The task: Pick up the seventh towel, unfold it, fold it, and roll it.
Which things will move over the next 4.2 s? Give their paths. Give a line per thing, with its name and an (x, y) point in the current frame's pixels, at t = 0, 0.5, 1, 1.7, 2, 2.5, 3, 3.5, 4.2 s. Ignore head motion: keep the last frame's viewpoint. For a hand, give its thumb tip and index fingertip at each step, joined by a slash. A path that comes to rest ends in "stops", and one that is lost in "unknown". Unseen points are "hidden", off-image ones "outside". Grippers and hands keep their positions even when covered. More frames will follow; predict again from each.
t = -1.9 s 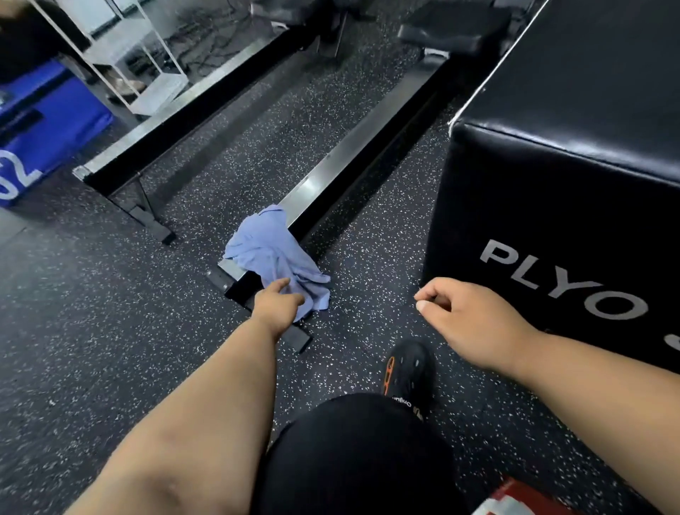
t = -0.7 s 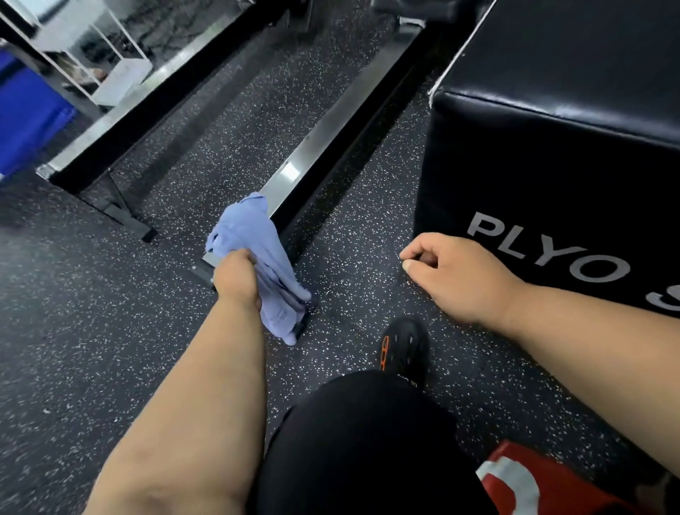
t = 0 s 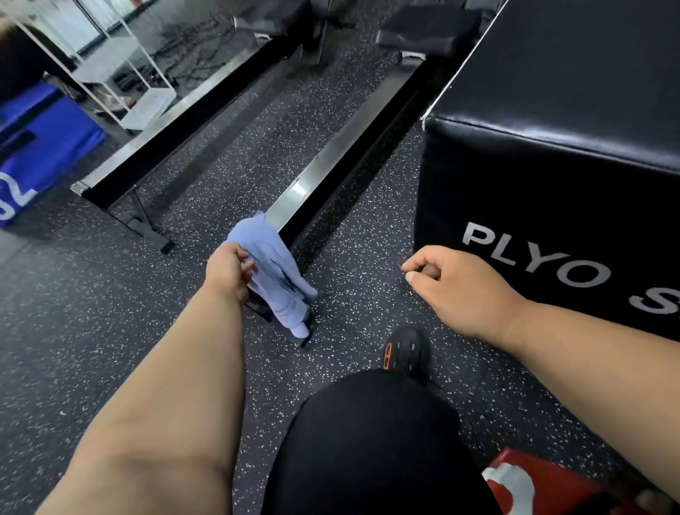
light blue towel: (271, 265) (269, 254) (273, 254) (287, 205) (521, 298) hidden hidden outside hidden
left hand: (244, 262)/(236, 254) (257, 261)/(257, 242) (244, 237)/(245, 238) (233, 137)/(236, 123) (420, 52)/(455, 51) unknown
right hand: (410, 272)/(404, 274) (403, 254)/(400, 257) (393, 254)/(387, 255) (469, 230)/(463, 218) outside unknown

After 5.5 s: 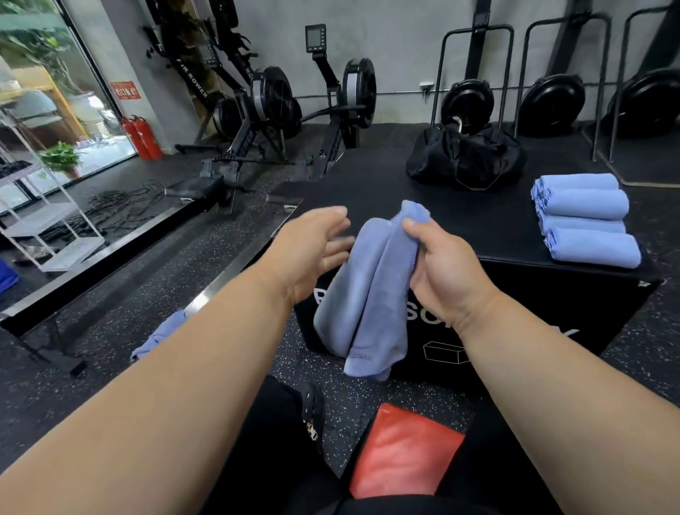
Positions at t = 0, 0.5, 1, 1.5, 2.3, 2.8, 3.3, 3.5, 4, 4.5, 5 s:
light blue towel: (372, 292) (378, 281) (349, 292) (316, 286) (323, 288) (326, 293) (338, 288) (346, 306) (344, 296) (361, 303) (376, 295)
left hand: (343, 212)/(347, 210) (333, 291)/(342, 311) (289, 228)/(300, 232) (295, 225)/(305, 217) (305, 229)/(310, 224) (296, 230)/(306, 222) (279, 228)/(286, 222) (267, 230)/(280, 225) (265, 247)/(277, 245) (276, 237)/(288, 249) (294, 233)/(300, 245)
right hand: (403, 227)/(387, 219) (410, 209)/(380, 217) (401, 243)/(401, 238) (372, 264)/(369, 267) (353, 295)/(360, 288) (372, 291)/(369, 280) (400, 254)/(377, 288) (405, 274)/(382, 283) (439, 234)/(422, 235) (443, 233)/(424, 239) (446, 223)/(432, 232)

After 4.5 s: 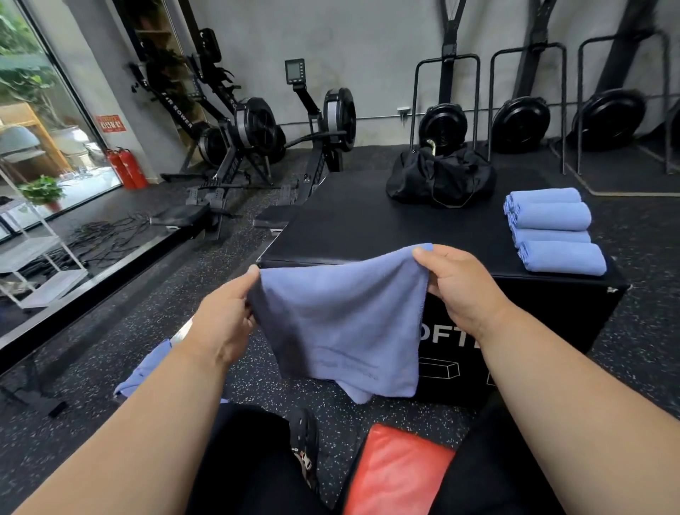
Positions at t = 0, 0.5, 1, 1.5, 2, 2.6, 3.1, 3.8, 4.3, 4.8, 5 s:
light blue towel: (342, 324) (357, 315) (352, 298) (368, 284) (386, 201) (387, 225) (387, 226) (387, 230) stops
left hand: (257, 264)/(270, 275) (275, 259)/(281, 270) (255, 249)/(259, 248) (286, 236)/(290, 231) (332, 151)/(336, 144) (341, 255)/(341, 246) (340, 253)/(342, 247) (343, 259)/(346, 246) (343, 267)/(347, 262) stops
right hand: (416, 252)/(399, 259) (418, 243)/(406, 252) (434, 242)/(424, 243) (449, 236)/(440, 229) (441, 146)/(434, 142) (428, 259)/(425, 248) (440, 248)/(435, 244) (440, 263)/(438, 256) (445, 267)/(444, 263) (443, 270)/(438, 262) (441, 268)/(437, 261)

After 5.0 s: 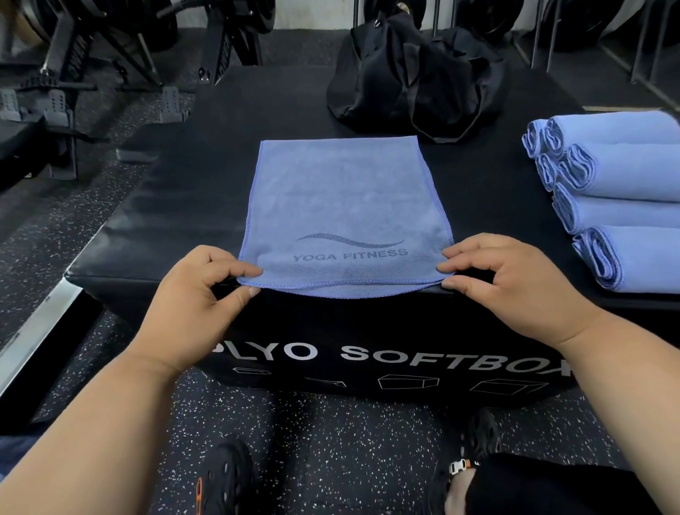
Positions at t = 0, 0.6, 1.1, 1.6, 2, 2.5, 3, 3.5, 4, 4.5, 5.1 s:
light blue towel: (343, 214) (348, 204) (379, 304) hidden hidden hidden hidden hidden hidden hidden hidden
left hand: (253, 290)/(260, 273) (241, 259)/(252, 249) (44, 215)/(3, 181) unknown
right hand: (447, 285)/(440, 272) (470, 258)/(460, 252) outside unknown

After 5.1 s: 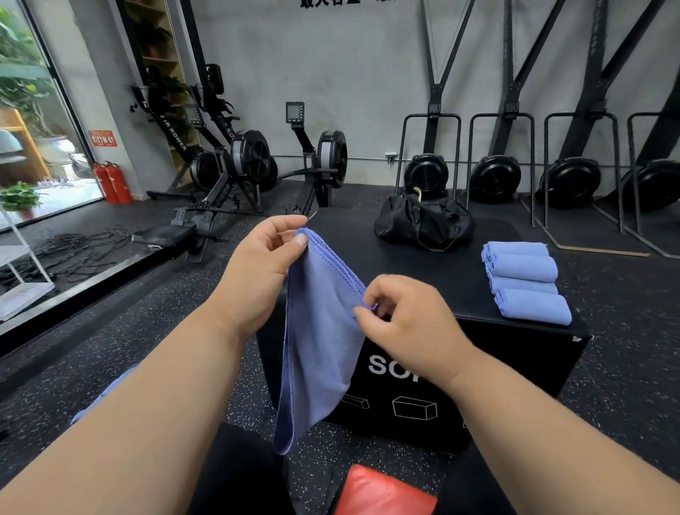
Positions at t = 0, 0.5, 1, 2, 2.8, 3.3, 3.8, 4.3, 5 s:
light blue towel: (319, 338) (356, 319) (329, 346) (391, 180) (333, 285) (323, 288) (324, 291) (324, 288) (325, 279)
left hand: (302, 238)/(306, 221) (304, 255)/(306, 233) (309, 267)/(316, 251) (352, 153)/(366, 147) (302, 292)/(299, 283) (283, 289)/(282, 280) (285, 289)/(278, 287) (290, 294)/(281, 289) (290, 285)/(283, 284)
right hand: (362, 311)/(373, 312) (403, 261)/(398, 236) (379, 299)/(383, 299) (407, 150)/(404, 150) (356, 257)/(357, 251) (343, 252)/(350, 253) (343, 252)/(345, 254) (349, 251)/(351, 251) (335, 268)/(341, 253)

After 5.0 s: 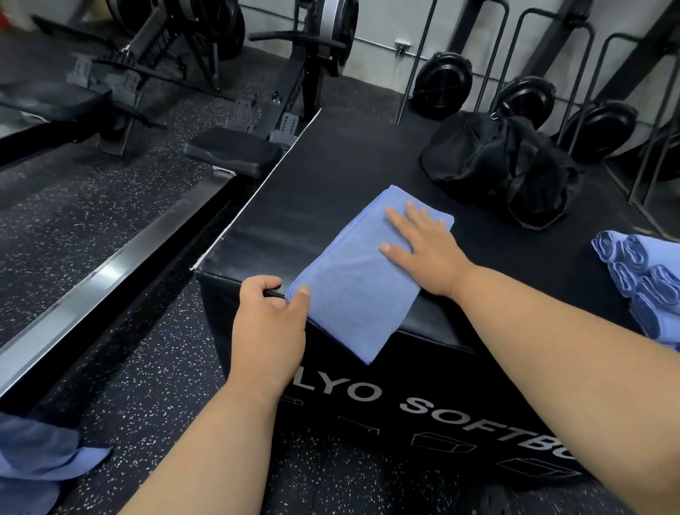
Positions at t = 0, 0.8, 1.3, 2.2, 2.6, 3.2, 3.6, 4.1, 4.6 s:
light blue towel: (367, 271) (360, 278) (366, 273) (379, 251) (387, 236) (381, 248) (385, 248) (384, 250) (414, 273)
left hand: (301, 286)/(282, 279) (297, 292)/(283, 274) (312, 268)/(290, 250) (386, 289)/(352, 265) (329, 268)/(324, 242) (296, 279)/(304, 246) (333, 322)/(356, 278) (332, 308)/(353, 274) (388, 320)/(372, 323)
right hand: (382, 246)/(389, 212) (397, 234)/(396, 209) (390, 195)/(391, 176) (345, 213)/(349, 185) (342, 310)/(334, 253) (369, 365)/(361, 292) (387, 328)/(371, 299) (395, 329)/(377, 305) (460, 337)/(449, 337)

